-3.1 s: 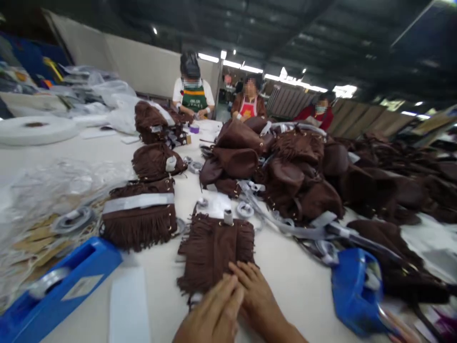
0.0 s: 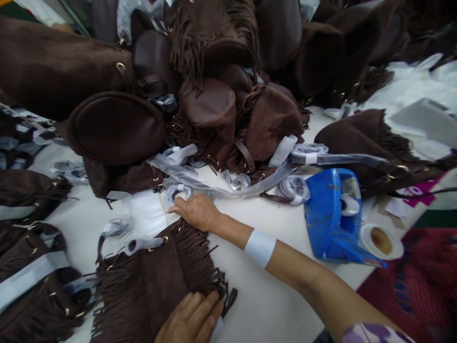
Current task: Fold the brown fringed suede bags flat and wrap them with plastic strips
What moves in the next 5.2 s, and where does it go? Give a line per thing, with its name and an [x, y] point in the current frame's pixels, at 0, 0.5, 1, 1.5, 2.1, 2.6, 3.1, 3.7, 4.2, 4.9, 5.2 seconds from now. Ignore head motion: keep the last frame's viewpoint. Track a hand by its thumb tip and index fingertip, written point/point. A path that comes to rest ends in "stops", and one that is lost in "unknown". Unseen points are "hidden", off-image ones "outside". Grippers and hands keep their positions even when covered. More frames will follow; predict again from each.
brown fringed suede bag: [159, 284] [149, 301] [139, 318] [140, 326] outside [145, 317] [144, 320] [143, 319] [145, 320] [143, 331] [144, 329]

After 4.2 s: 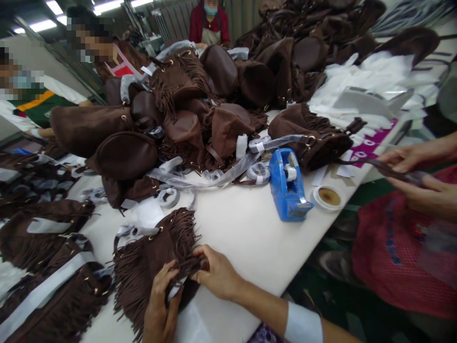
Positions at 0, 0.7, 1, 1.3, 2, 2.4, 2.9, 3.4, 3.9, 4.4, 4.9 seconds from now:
brown fringed suede bag: [154, 267] [153, 274] [153, 273] [154, 270] [160, 269] [158, 269] [157, 268] [156, 274] [152, 282] [144, 288] [140, 284]
white foam pad: [176, 288] [178, 291] [184, 293] [198, 295] stops
left hand: [176, 289]/[176, 273] [178, 290]/[176, 276] [180, 292]/[180, 282] [180, 293]/[189, 272] [199, 296]/[202, 267] [196, 294]/[205, 272] [195, 291]/[205, 273] [196, 290]/[195, 265] [198, 296]/[188, 268] [183, 294]/[176, 269] [184, 298]/[169, 275]
right hand: [198, 277]/[195, 258] [204, 274]/[197, 260] [203, 272]/[198, 274] [206, 276]/[202, 276] [169, 214]/[179, 213] [166, 213]/[172, 205] [168, 222]/[170, 218] [167, 210]/[169, 208] [178, 233]/[172, 229] [188, 315]/[176, 313] [192, 286]/[181, 274]

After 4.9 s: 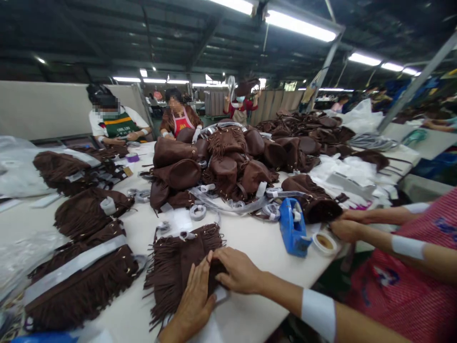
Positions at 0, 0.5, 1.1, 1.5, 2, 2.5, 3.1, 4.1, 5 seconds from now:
brown fringed suede bag: [184, 264] [183, 263] [190, 265] [194, 264] [196, 264] [195, 261] [195, 265] [193, 261] [191, 264]
white foam pad: [220, 294] [220, 294] [220, 294] [220, 294] [220, 294] [220, 294] [220, 294] [212, 296] [204, 302]
left hand: [206, 293]/[209, 261] [211, 291]/[215, 263] [211, 281]/[215, 274] [215, 281]/[216, 275] [220, 282]/[220, 276] [217, 272]/[217, 275] [204, 262]/[209, 268] [214, 270]/[215, 264] [174, 302]/[195, 267]
right hand: [223, 276]/[216, 263] [214, 259]/[215, 259] [246, 255]/[243, 255] [240, 247]/[238, 249] [233, 271]/[229, 268] [231, 281]/[227, 263] [236, 254]/[231, 253] [219, 291]/[220, 298] [219, 295]/[215, 298]

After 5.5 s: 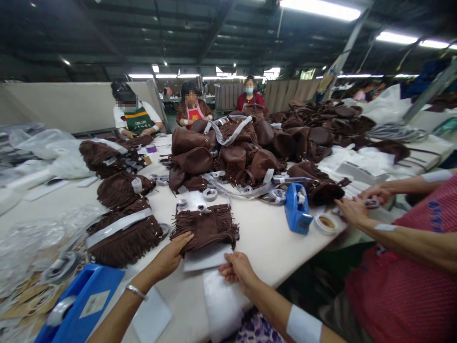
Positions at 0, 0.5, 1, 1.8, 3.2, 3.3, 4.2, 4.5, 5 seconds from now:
white foam pad: [208, 257] [212, 259] [220, 257] [223, 262] stops
left hand: [175, 256]/[193, 237] [194, 257]/[206, 236] [215, 253]/[218, 244] [214, 254]/[217, 243] [214, 259]/[221, 247] [215, 261]/[222, 247] [226, 250]/[234, 247] [226, 255]/[234, 255] [230, 252]/[236, 251]
right hand: [226, 255]/[226, 258] [224, 254]/[222, 261] [225, 255]/[225, 255] [237, 235]/[233, 235] [226, 207]/[226, 202] [221, 208]/[223, 205] [218, 202]/[219, 201] [215, 206]/[217, 203] [220, 200]/[219, 200]

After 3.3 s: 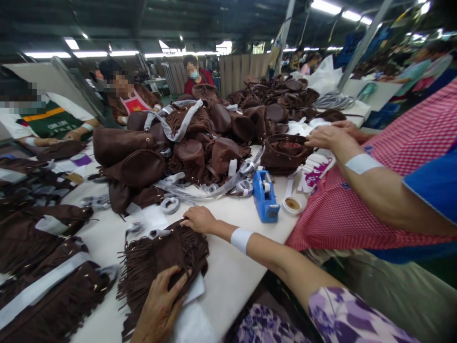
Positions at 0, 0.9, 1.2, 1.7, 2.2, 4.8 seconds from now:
brown fringed suede bag: [163, 267] [164, 262] [163, 266] [162, 268] [158, 266] [157, 284]
left hand: [182, 295]/[187, 274] [194, 276]/[204, 267] [196, 280]/[206, 275] [199, 277]/[206, 273] [165, 292]/[174, 273] [168, 309]/[165, 285]
right hand: [181, 223]/[185, 217] [178, 215]/[181, 212] [176, 220]/[180, 215] [177, 215]/[177, 214] [173, 254]/[171, 254] [158, 226]/[165, 223]

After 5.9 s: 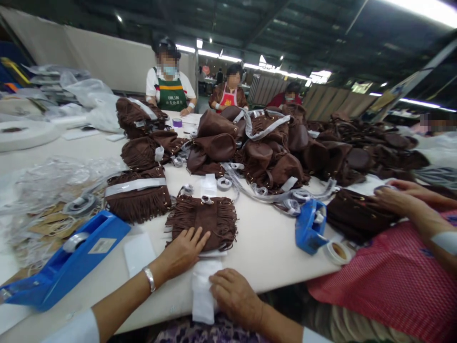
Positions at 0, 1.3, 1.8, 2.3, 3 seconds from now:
translucent white plastic strip: [204, 288] [209, 277] [209, 186] stops
left hand: [200, 254]/[211, 235] [199, 251]/[208, 238] [202, 260]/[211, 237] [202, 231]/[206, 220] [204, 232]/[206, 220]
right hand: [215, 300]/[211, 296] [212, 301]/[213, 294] [205, 206]/[207, 190] [212, 222]/[206, 215] [209, 200]/[209, 198]

